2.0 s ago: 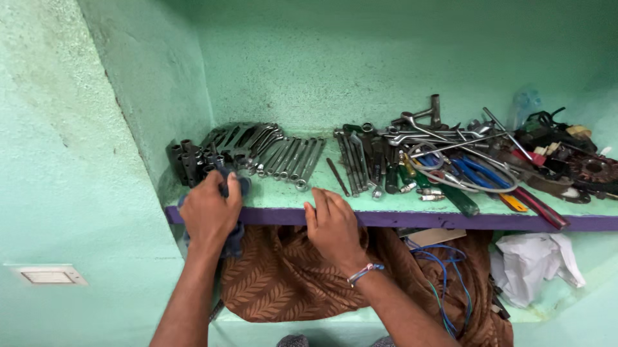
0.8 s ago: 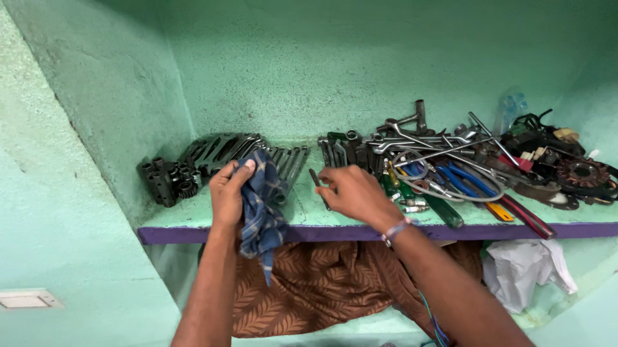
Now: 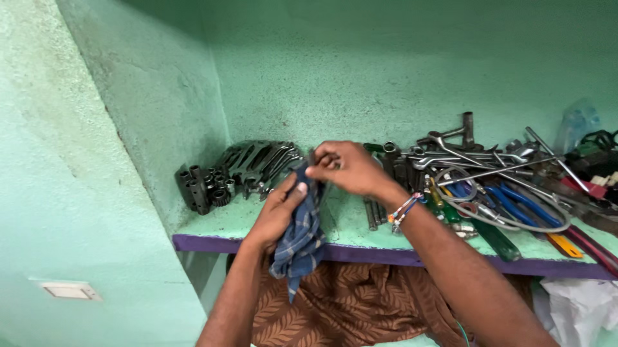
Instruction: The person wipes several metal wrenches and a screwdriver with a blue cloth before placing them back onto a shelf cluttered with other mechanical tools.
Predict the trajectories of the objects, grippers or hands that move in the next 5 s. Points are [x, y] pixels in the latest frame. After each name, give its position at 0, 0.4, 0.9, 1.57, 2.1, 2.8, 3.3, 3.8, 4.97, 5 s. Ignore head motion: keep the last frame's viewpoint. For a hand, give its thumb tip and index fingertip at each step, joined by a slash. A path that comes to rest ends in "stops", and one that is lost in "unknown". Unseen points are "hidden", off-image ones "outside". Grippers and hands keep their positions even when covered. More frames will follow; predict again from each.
blue checked cloth: [301, 231] [303, 235] [305, 237] [305, 232] [302, 239] [190, 259] [193, 281] [224, 270] [347, 218] [347, 219]
long dark drill bit: [312, 168] [310, 173] [319, 170] [364, 130] [316, 200] [298, 220] [256, 207] [261, 208] stops
left hand: [302, 187]/[301, 175] [308, 196]/[321, 186] [314, 197]/[325, 192] [309, 191]/[317, 185] [311, 197]/[310, 201] [128, 229]/[158, 231] [138, 245]/[164, 250] [179, 227]/[202, 222] [338, 190]/[335, 170] [338, 190]/[334, 170]
right hand: [310, 175]/[312, 168] [308, 176]/[315, 171] [319, 171]/[314, 162] [366, 122]/[365, 116] [309, 209]/[318, 191] [314, 222]/[302, 223] [275, 219]/[256, 213] [351, 194]/[347, 186] [380, 219]/[392, 216] [381, 219]/[393, 217]

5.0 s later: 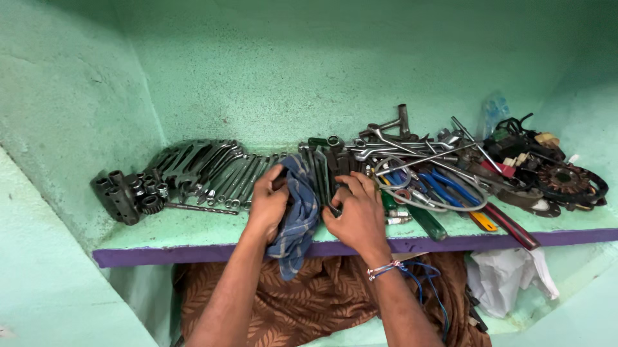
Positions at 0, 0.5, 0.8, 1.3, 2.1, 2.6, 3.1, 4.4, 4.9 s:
blue checked cloth: [297, 214] [298, 219] [305, 213] [327, 223] [324, 223] [311, 209] [310, 204] [332, 226] [333, 227]
silver double ring wrench: hidden [342, 169] [344, 143] [318, 154] [305, 167] [325, 187] [347, 183] [388, 179] [389, 180]
left hand: [286, 186]/[282, 165] [294, 179]/[302, 174] [298, 186]/[296, 160] [335, 174]/[340, 171] [326, 180]/[326, 180] [282, 165]/[283, 166] [272, 162]/[284, 159] [321, 187]/[328, 187] [318, 197]/[337, 191]
right hand: [329, 211]/[340, 208] [356, 181]/[360, 185] [359, 181]/[361, 185] [351, 183]/[349, 183] [346, 187]/[344, 192] [373, 173]/[364, 194] [408, 167]/[410, 172] [364, 178]/[419, 154] [378, 173]/[414, 155]

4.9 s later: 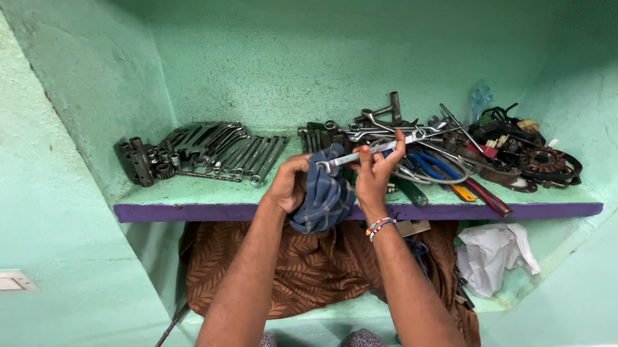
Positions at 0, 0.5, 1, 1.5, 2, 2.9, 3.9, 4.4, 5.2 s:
blue checked cloth: [323, 193] [314, 188] [314, 189] [306, 190] [279, 184] [223, 218] [221, 218] [224, 214] [222, 220]
silver double ring wrench: [372, 151] [354, 158] [328, 180] [326, 188] [339, 175] [309, 163] [280, 158] [281, 157] [268, 160]
left hand: [311, 166]/[328, 161] [302, 150]/[308, 146] [298, 151]/[305, 147] [281, 144]/[297, 148] [231, 139]/[242, 136] [228, 168]/[219, 163] [227, 170]/[220, 169] stops
right hand: [364, 147]/[396, 132] [357, 149]/[358, 143] [325, 180]/[327, 173] [320, 188]/[327, 190] [334, 163]/[332, 166] [309, 148]/[311, 140] [285, 150]/[295, 157] [294, 157]/[298, 159] [329, 136]/[329, 137]

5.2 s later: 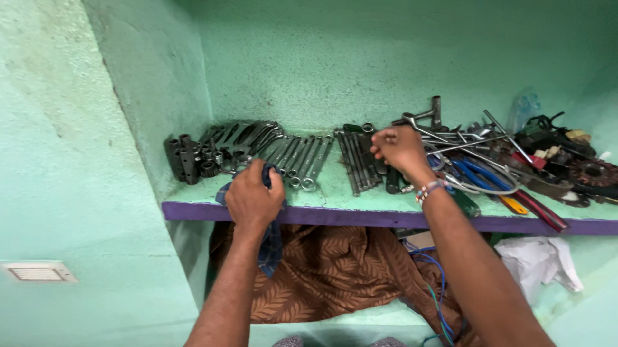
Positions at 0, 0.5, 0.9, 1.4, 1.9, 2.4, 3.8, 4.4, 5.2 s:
blue checked cloth: [266, 220] [283, 215] [373, 229] [364, 219] [365, 222] [366, 222] [343, 262] [269, 148] [278, 168]
silver double ring wrench: [319, 162] [319, 162] [319, 162] [314, 160] [304, 157] [303, 158] [311, 157] stops
left hand: [273, 171]/[264, 167] [272, 173]/[274, 169] [381, 177]/[374, 163] [339, 156]/[340, 140] [321, 152]/[323, 138] [320, 153]/[321, 140] [318, 253]/[343, 246] [279, 148]/[267, 149] [289, 167]/[267, 159]
right hand: [374, 139]/[372, 141] [348, 207]/[364, 163] [384, 198]/[385, 187] [373, 210]/[383, 196] [373, 213]/[383, 199] [372, 211]/[383, 197] [348, 254]/[332, 221] [339, 184]/[364, 158] [340, 174]/[350, 161]

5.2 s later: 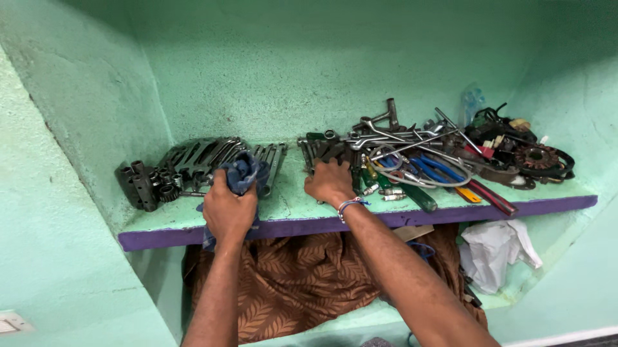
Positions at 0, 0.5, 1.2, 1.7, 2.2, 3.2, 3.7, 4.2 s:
blue checked cloth: [241, 183] [244, 185] [244, 184] [240, 185] [240, 184] [253, 176] [322, 194] [322, 191]
bunch of dark metal wrenches: [323, 162] [313, 171] [313, 171] [318, 169] [324, 168] [404, 124] [444, 129] [446, 141]
left hand: [252, 181]/[229, 176] [254, 184]/[230, 177] [254, 185]/[231, 178] [252, 185]/[229, 177] [250, 187]/[230, 176] [264, 175]/[242, 168] [329, 185]/[319, 175] [330, 187]/[319, 176]
right hand: [308, 181]/[317, 166] [299, 182]/[314, 160] [304, 176]/[323, 141] [312, 166]/[327, 140] [319, 170]/[327, 157] [402, 131]/[405, 104] [440, 135]/[448, 109] [422, 131]/[438, 120]

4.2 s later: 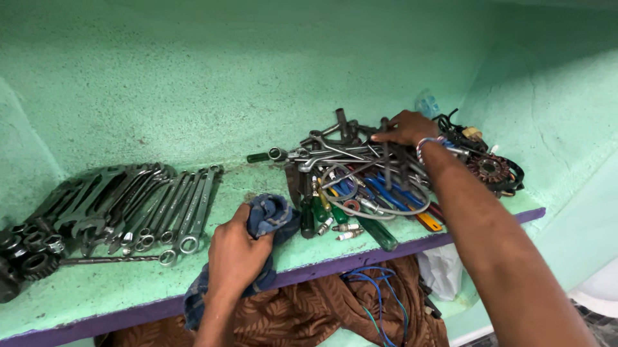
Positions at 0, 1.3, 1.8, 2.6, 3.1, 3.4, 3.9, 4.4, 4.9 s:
bunch of dark metal wrenches: [398, 154] [386, 160] stops
right hand: [373, 142]/[388, 128] [315, 155]/[313, 142] [304, 157]/[290, 156] [302, 143]/[299, 130] [287, 154]/[295, 146] [287, 145]/[295, 144] [292, 128]/[296, 132] [296, 149]/[299, 147] [297, 152]/[296, 146]

